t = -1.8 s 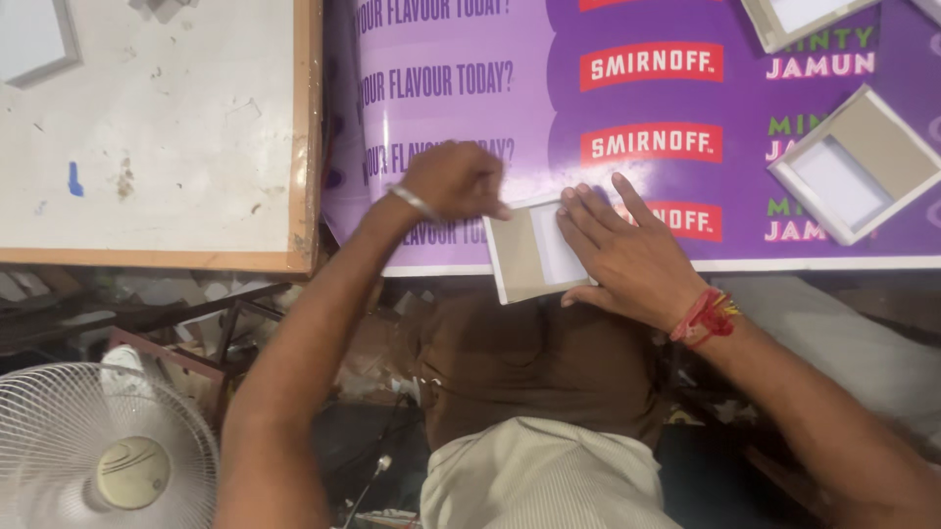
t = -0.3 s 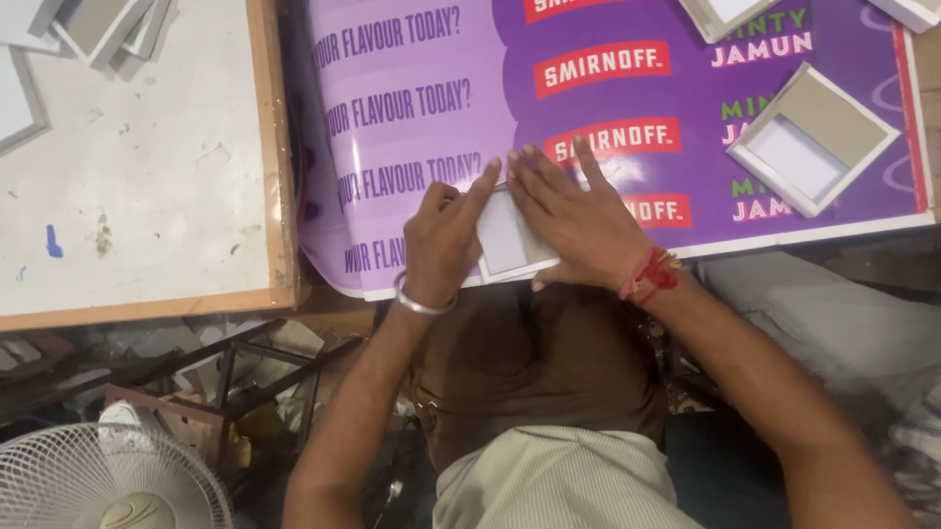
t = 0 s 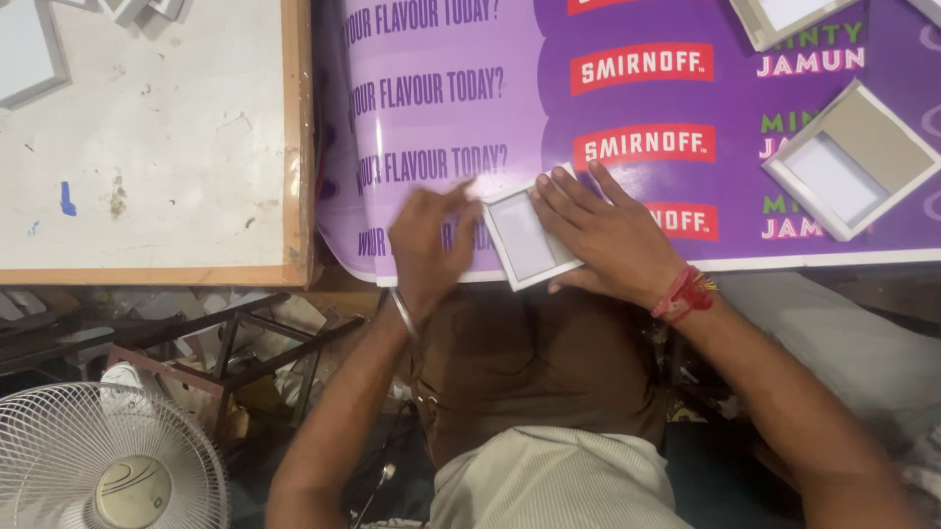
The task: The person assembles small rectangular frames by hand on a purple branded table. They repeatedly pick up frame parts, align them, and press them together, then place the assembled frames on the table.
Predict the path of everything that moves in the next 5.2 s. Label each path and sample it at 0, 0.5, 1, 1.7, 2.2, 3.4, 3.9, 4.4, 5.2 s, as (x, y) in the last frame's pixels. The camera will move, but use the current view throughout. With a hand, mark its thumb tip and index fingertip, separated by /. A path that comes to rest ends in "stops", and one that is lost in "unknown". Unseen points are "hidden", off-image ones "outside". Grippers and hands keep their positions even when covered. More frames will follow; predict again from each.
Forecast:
white-edged shallow cardboard box: (854, 160) (854, 160) (854, 160) (854, 160) (854, 160) (598, 251) (585, 255) (584, 261) (579, 273)
left hand: (484, 205)/(478, 174) (512, 196)/(491, 188) (445, 212)/(466, 207) (490, 283)/(499, 249) (539, 147)/(546, 51) (549, 207)/(541, 151) (541, 205)/(532, 157) (567, 227)/(540, 166) (554, 270)/(532, 214)
right hand: (554, 290)/(538, 191) (549, 285)/(532, 244) (548, 278)/(530, 236) (551, 288)/(544, 231) (589, 220)/(604, 180) (581, 308)/(623, 234) (572, 320)/(604, 237) (572, 327)/(602, 253) (569, 307)/(591, 294)

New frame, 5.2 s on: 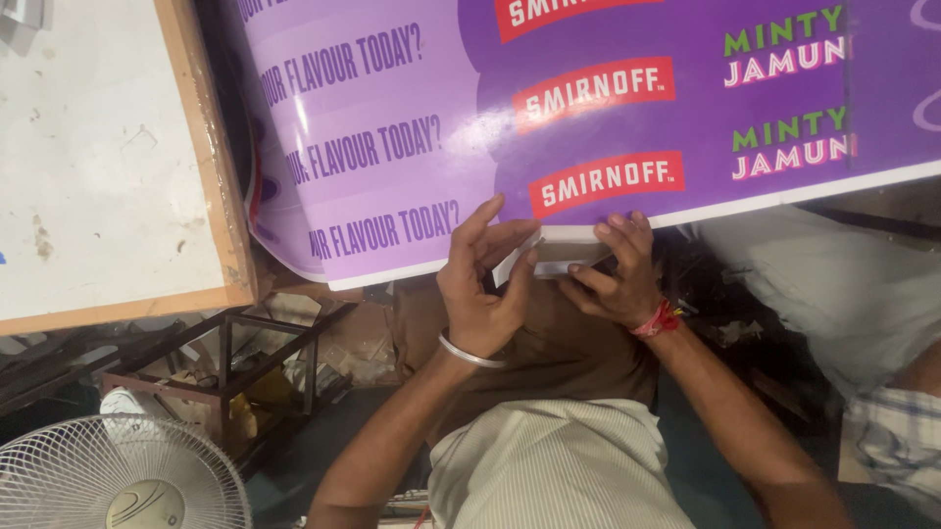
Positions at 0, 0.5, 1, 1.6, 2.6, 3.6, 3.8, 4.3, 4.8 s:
white-edged shallow cardboard box: (559, 251) (556, 253) (553, 253) (560, 267) (549, 270) (553, 282) (552, 287) (535, 257) (537, 254)
left hand: (530, 254)/(497, 197) (533, 256)/(521, 212) (534, 246)/(494, 194) (532, 226)/(495, 161) (536, 218)/(507, 152) (537, 227)/(540, 156) (539, 218)/(537, 158) (534, 249)/(501, 157) (521, 232)/(502, 156)
right hand: (557, 277)/(577, 267) (554, 283)/(573, 266) (550, 284)/(569, 264) (588, 228)/(573, 199) (567, 204)/(573, 195) (562, 237)/(556, 199) (558, 250)/(551, 207) (542, 228)/(553, 184) (531, 257)/(538, 202)

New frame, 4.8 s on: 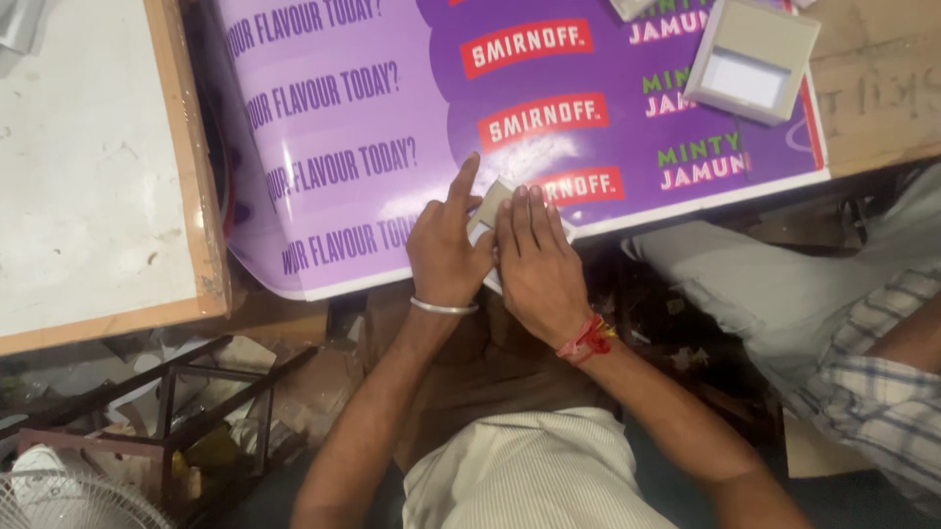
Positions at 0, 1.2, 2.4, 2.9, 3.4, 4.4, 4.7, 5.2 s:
white-edged shallow cardboard box: (510, 238) (523, 209) (527, 189) (515, 193) (508, 191) (504, 190) (522, 221) hidden
left hand: (493, 227)/(474, 155) (508, 202)/(490, 133) (523, 143)/(505, 131) (504, 139)/(493, 128) (416, 183)/(403, 187) (502, 236)/(460, 179) (517, 278)/(521, 196) (524, 207)/(509, 119)
right hand: (504, 248)/(507, 197) (552, 264)/(540, 176) (555, 242)/(523, 164) (559, 224)/(530, 192) (552, 225)/(527, 194) (542, 232)/(520, 205) (573, 198)/(569, 153) (566, 158)/(570, 123)

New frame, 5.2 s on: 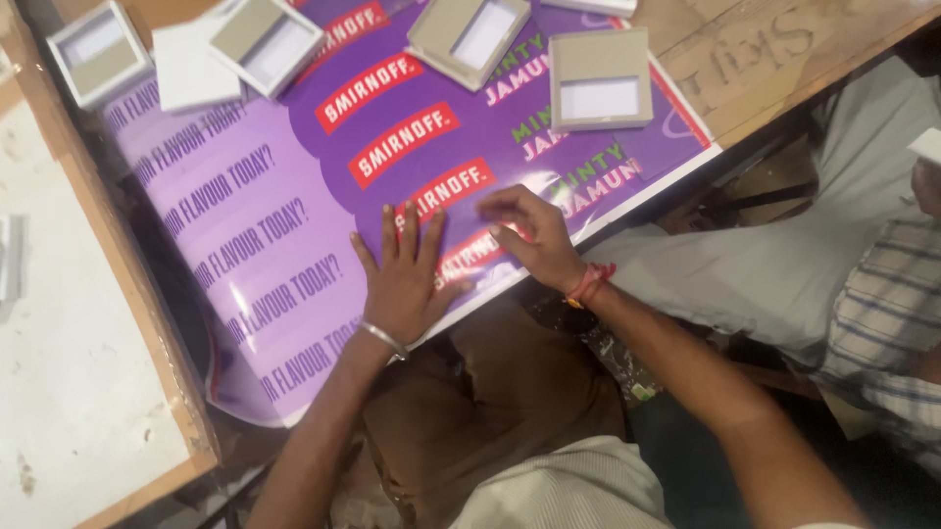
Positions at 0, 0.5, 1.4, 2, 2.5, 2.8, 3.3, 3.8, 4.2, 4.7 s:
beige shallow cardboard box: (468, 32) (470, 45) (443, 235) (446, 231) (449, 235) (449, 236) (447, 233) (445, 232) (468, 257) (441, 308)
left hand: (471, 280)/(433, 211) (474, 271)/(437, 226) (430, 293)/(436, 272) (432, 279)/(426, 256) (443, 281)/(442, 252) (422, 293)/(434, 267) (429, 282)/(427, 267) (428, 284)/(424, 270) (434, 331)/(422, 303) (454, 291)/(439, 264)
right hand: (491, 229)/(485, 199) (463, 103)/(484, 59) (504, 264)/(487, 250) (503, 268)/(487, 254) (527, 262)/(484, 252) (533, 261)/(491, 256) (523, 259)/(493, 255) (513, 268)/(489, 254) (505, 315)/(487, 291) (510, 333)/(479, 312)

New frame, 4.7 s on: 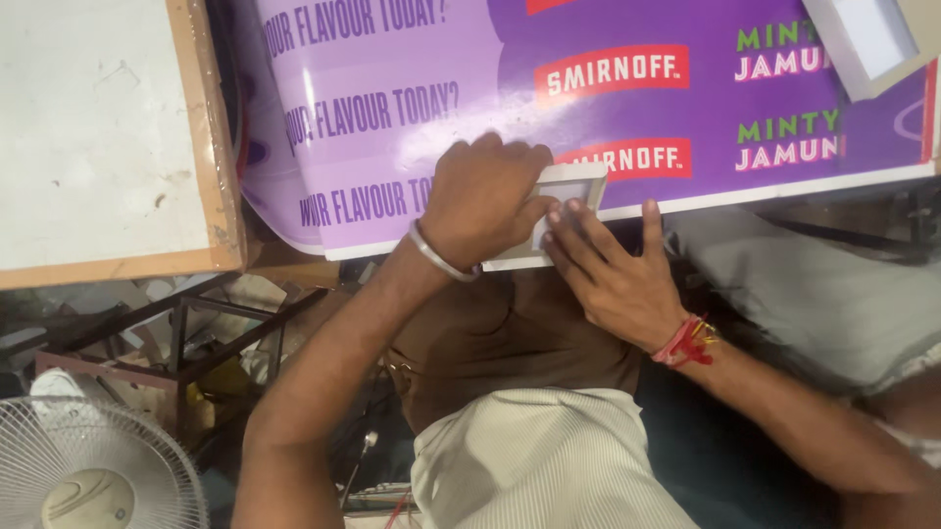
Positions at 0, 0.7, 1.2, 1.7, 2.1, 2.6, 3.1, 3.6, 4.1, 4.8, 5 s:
beige shallow cardboard box: (541, 217) (559, 214) (526, 140) (511, 136) (504, 142) (502, 143) (500, 140) (497, 137) (509, 137) (498, 138) (490, 127)
left hand: (544, 203)/(539, 165) (533, 210)/(533, 201) (536, 61)/outside (464, 216)/(423, 171) (455, 208)/(426, 169) (454, 209)/(434, 186) (453, 210)/(447, 193) (461, 214)/(456, 217) (468, 236)/(467, 213) (465, 199)/(431, 175) (465, 196)/(436, 172)
right hand: (574, 270)/(551, 235) (525, 257)/(528, 209) (519, 220)/(542, 128) (497, 198)/(503, 177) (507, 201)/(504, 188) (504, 200)/(502, 191) (505, 197)/(502, 193) (505, 194)/(502, 194) (487, 207)/(509, 186) stops

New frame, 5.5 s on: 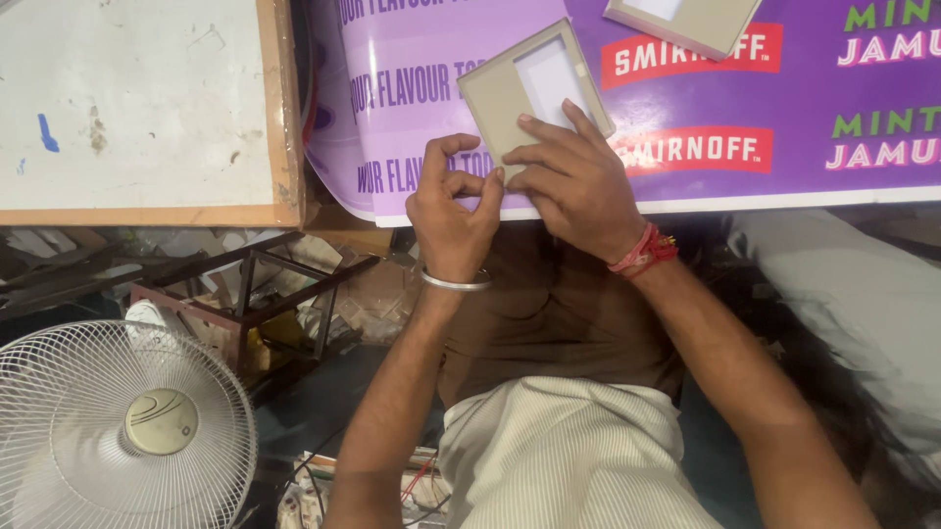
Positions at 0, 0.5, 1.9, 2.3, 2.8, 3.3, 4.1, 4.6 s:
beige shallow cardboard box: (535, 100) (530, 100) (547, 111) (534, 118) (528, 113) (547, 126) (544, 135) (529, 135)
left hand: (495, 172)/(470, 149) (489, 171)/(465, 138) (482, 158)/(463, 144) (583, 218)/(553, 173) (571, 239)/(556, 202) (517, 192)/(502, 153) (495, 189)/(495, 177) (487, 205)/(493, 196)
right hand: (522, 184)/(520, 194) (512, 180)/(512, 178) (520, 167)/(491, 139) (522, 153)/(486, 135) (523, 145)/(488, 135) (530, 181)/(476, 126) (556, 209)/(548, 184) (566, 186)/(554, 188)

